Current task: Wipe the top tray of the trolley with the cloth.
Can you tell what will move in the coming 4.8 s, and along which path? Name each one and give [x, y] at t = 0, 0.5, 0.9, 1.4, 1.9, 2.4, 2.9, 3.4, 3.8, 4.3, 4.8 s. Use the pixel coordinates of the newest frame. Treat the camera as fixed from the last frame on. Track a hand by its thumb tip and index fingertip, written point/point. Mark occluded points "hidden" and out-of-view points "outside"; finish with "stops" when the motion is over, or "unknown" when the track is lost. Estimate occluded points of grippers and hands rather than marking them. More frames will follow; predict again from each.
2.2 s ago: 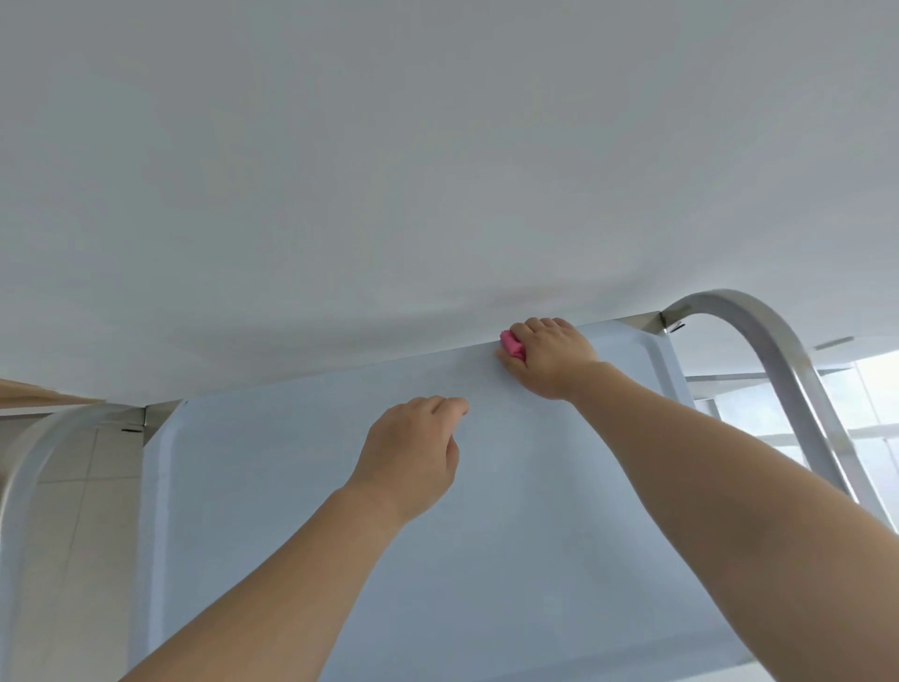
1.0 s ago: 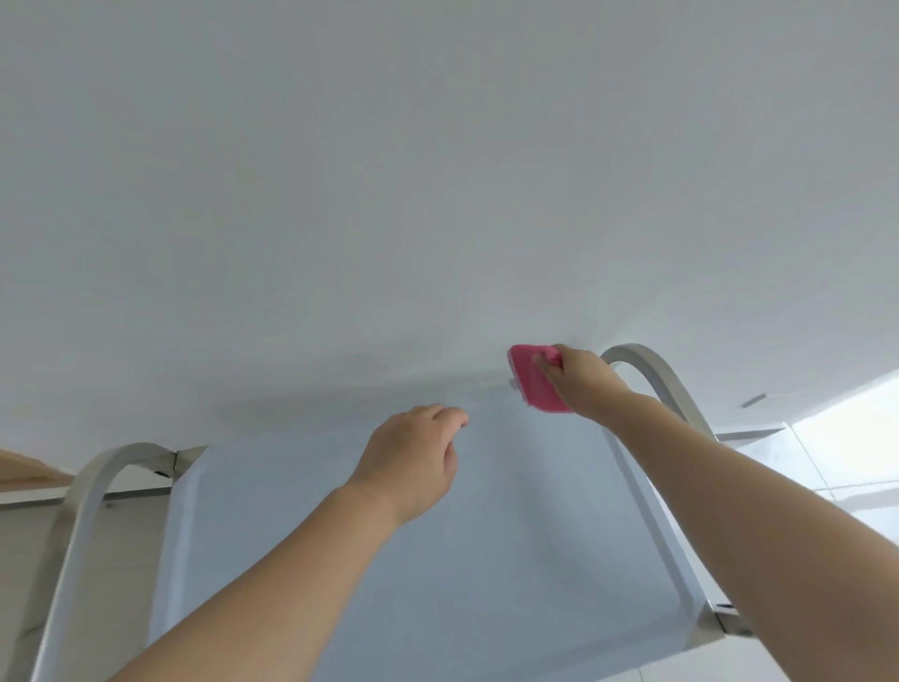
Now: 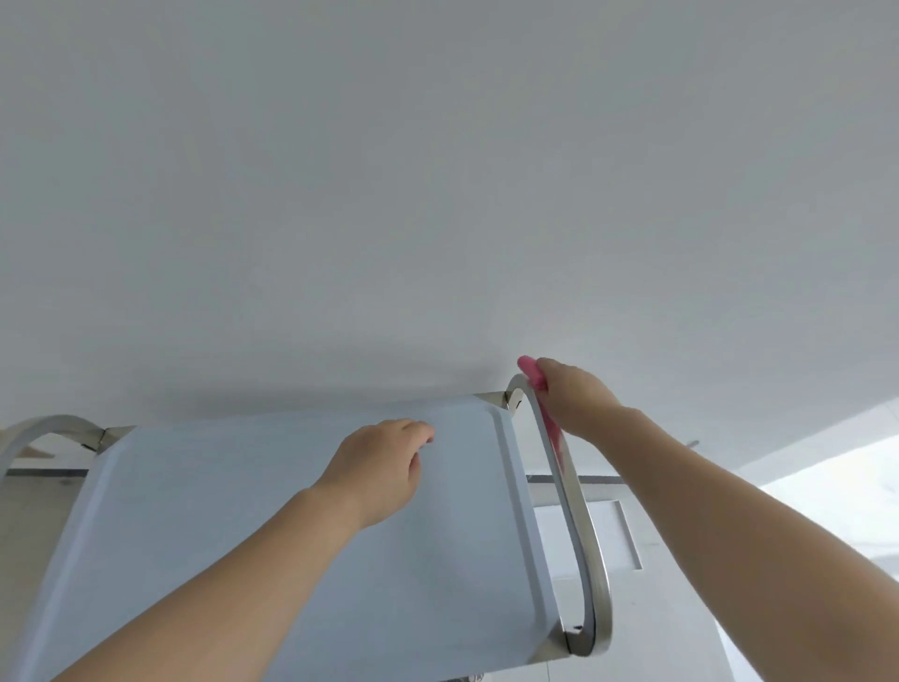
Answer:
folded pink cloth: [541, 392] [532, 394] [517, 379] [516, 387] [531, 415] [556, 501] [577, 563] [581, 566] [587, 590] [589, 619] [589, 630]
left hand: [410, 445]/[429, 432] [450, 440]/[465, 426] [454, 438]/[468, 423] [453, 452]/[466, 436] [440, 507]/[456, 489] [417, 622]/[441, 602] outside outside outside outside outside
right hand: [534, 370]/[544, 388] [523, 412]/[520, 377] [520, 384]/[515, 376] [519, 388]/[518, 382] [546, 435]/[532, 397] [573, 524]/[561, 473] [588, 599]/[585, 534] [575, 591]/[608, 541] [576, 618]/[615, 567] [577, 637]/[605, 616] [571, 642]/[600, 636]

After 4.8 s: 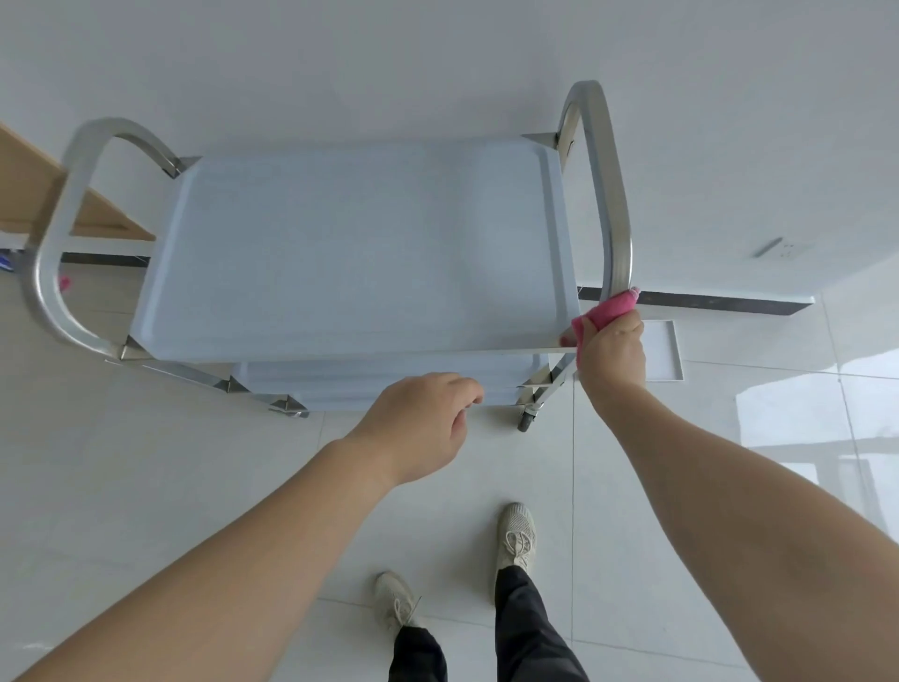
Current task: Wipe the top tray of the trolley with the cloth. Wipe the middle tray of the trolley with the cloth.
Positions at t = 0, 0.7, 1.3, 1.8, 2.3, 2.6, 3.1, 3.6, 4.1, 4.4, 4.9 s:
folded pink cloth: [605, 312] [600, 332] [270, 310] outside outside outside [21, 295] [47, 294] [55, 271] [54, 240] [75, 185]
left hand: [455, 404]/[477, 396] [442, 396]/[465, 386] [245, 313]/[263, 298] outside outside outside outside/[6, 274] outside outside outside outside
right hand: [585, 317]/[616, 322] [579, 338]/[603, 341] [241, 332]/[248, 246] outside outside [9, 262]/[7, 247] [37, 290]/[56, 255] [24, 305]/[80, 278] [36, 280]/[82, 262] [36, 251]/[81, 242] [65, 199]/[105, 181]

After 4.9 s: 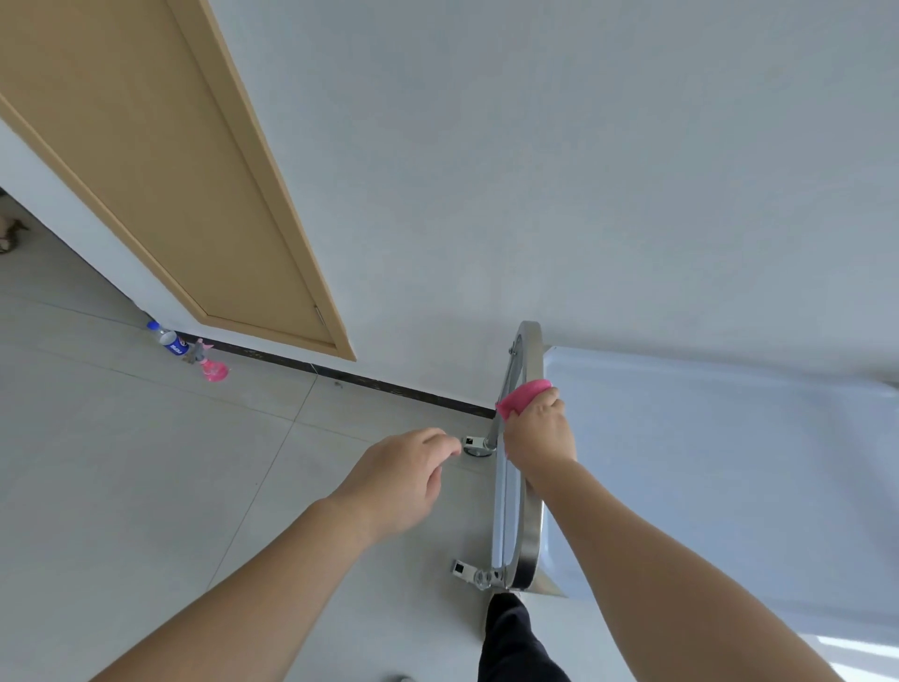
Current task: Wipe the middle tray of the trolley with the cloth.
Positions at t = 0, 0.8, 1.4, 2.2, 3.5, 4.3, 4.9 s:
folded pink cloth: [523, 398] [517, 332] [501, 304] [294, 316] [353, 291] [392, 339] [493, 375]
left hand: [436, 460]/[460, 444] [470, 365]/[487, 350] [463, 326]/[477, 313] [279, 297]/[293, 291] [341, 266]/[353, 272] [381, 319]/[397, 320] [390, 387]/[408, 385]
right hand: [517, 413]/[552, 398] [518, 354]/[546, 323] [510, 316]/[513, 306] [281, 323]/[329, 256] [363, 308]/[367, 292] [411, 360]/[406, 356] [500, 394]/[504, 388]

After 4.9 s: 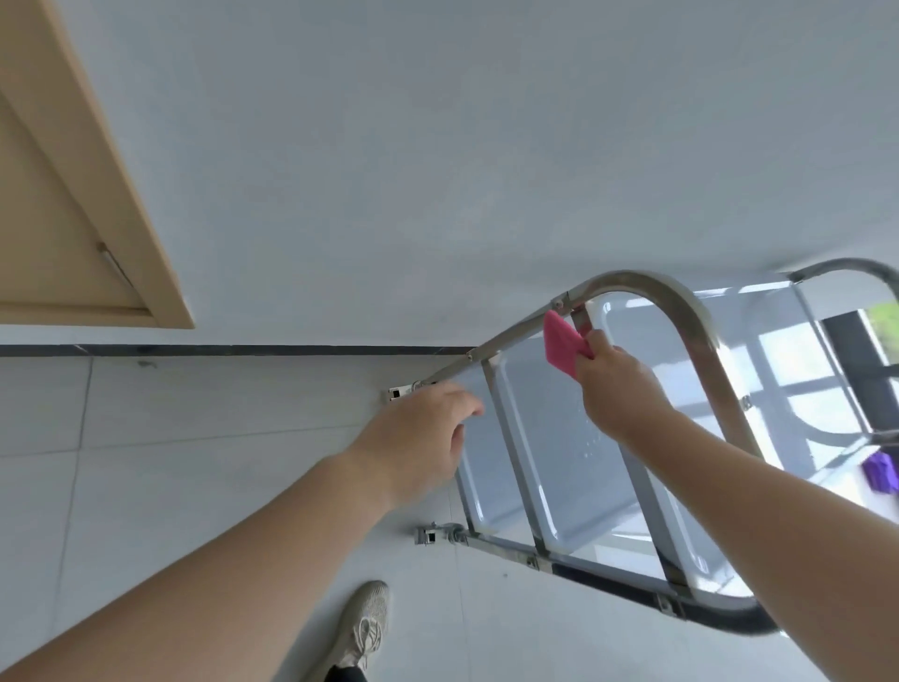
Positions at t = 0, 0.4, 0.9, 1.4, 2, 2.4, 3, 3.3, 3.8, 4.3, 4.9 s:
folded pink cloth: [566, 346] [565, 337] [565, 345] [571, 353] [601, 424] [623, 483] [634, 523] [625, 501] [706, 622] hidden outside
left hand: [457, 418]/[484, 405] [439, 420]/[470, 408] [443, 444]/[473, 435] [449, 470]/[480, 459] [443, 518]/[474, 511] [451, 598]/[481, 586] [459, 628]/[494, 615] [454, 606]/[484, 591] [631, 679]/[666, 598] unknown
right hand: [599, 377]/[588, 363] [603, 361]/[601, 340] [586, 368]/[573, 339] [584, 383]/[576, 339] [621, 468]/[607, 422] [637, 521]/[620, 469] [647, 571]/[636, 520] [635, 539]/[623, 497] outside/[714, 675] unknown

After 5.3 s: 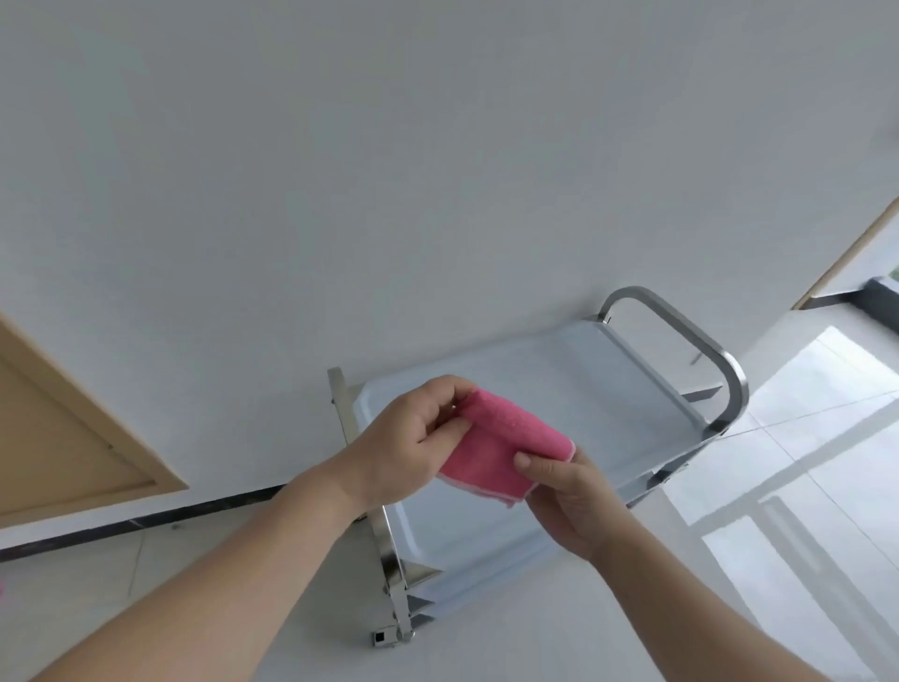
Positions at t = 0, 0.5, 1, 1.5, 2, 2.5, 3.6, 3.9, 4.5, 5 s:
folded pink cloth: [499, 449] [518, 431] outside [524, 618] [423, 603] [423, 592] [519, 542] [543, 531] [596, 501] [618, 492]
left hand: [469, 415]/[492, 409] [477, 432]/[496, 409] outside outside outside outside/[546, 665] [638, 662]/[624, 645] [662, 658]/[649, 641] [719, 672]/[706, 653] [739, 648]/[724, 628]
right hand: [506, 461]/[487, 434] [534, 447]/[488, 424] [560, 627]/outside [537, 597]/[516, 618] [442, 594]/[413, 611] [453, 583]/[417, 595] [542, 537]/[511, 547] [566, 526]/[534, 534] [621, 493]/[593, 497] [642, 486]/[613, 493]

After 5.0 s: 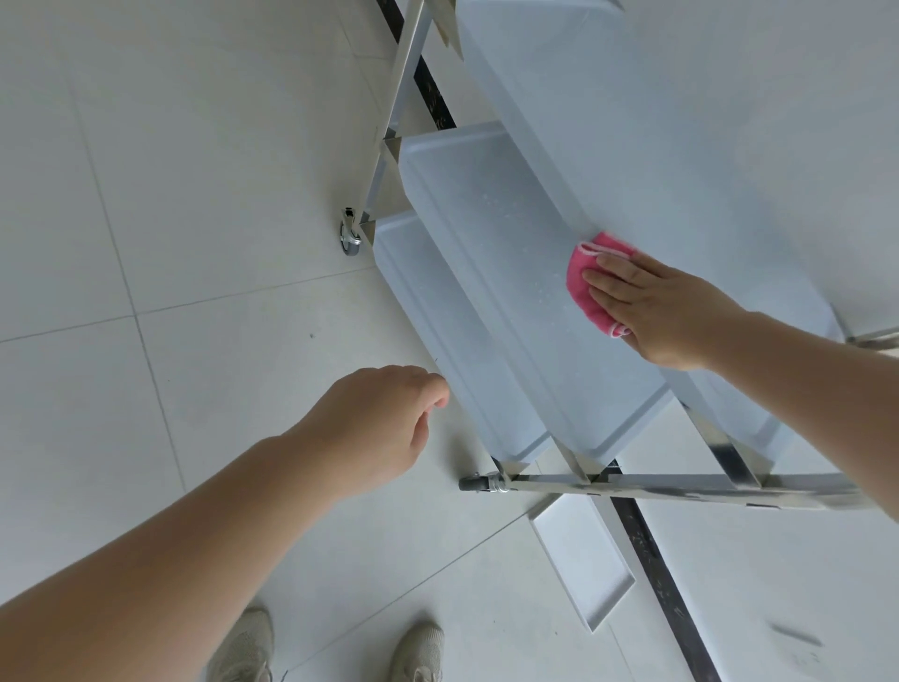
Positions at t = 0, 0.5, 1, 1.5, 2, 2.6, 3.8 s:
folded pink cloth: [596, 283] [627, 328] [674, 399] [725, 480] outside hidden outside
left hand: [423, 402]/[445, 392] [532, 459]/[549, 446] [596, 540]/[611, 531] [640, 607]/[656, 601] outside unknown
right hand: [615, 326]/[591, 277] [643, 367]/[612, 319] [686, 443]/[657, 389] [735, 529]/[708, 472] outside unknown

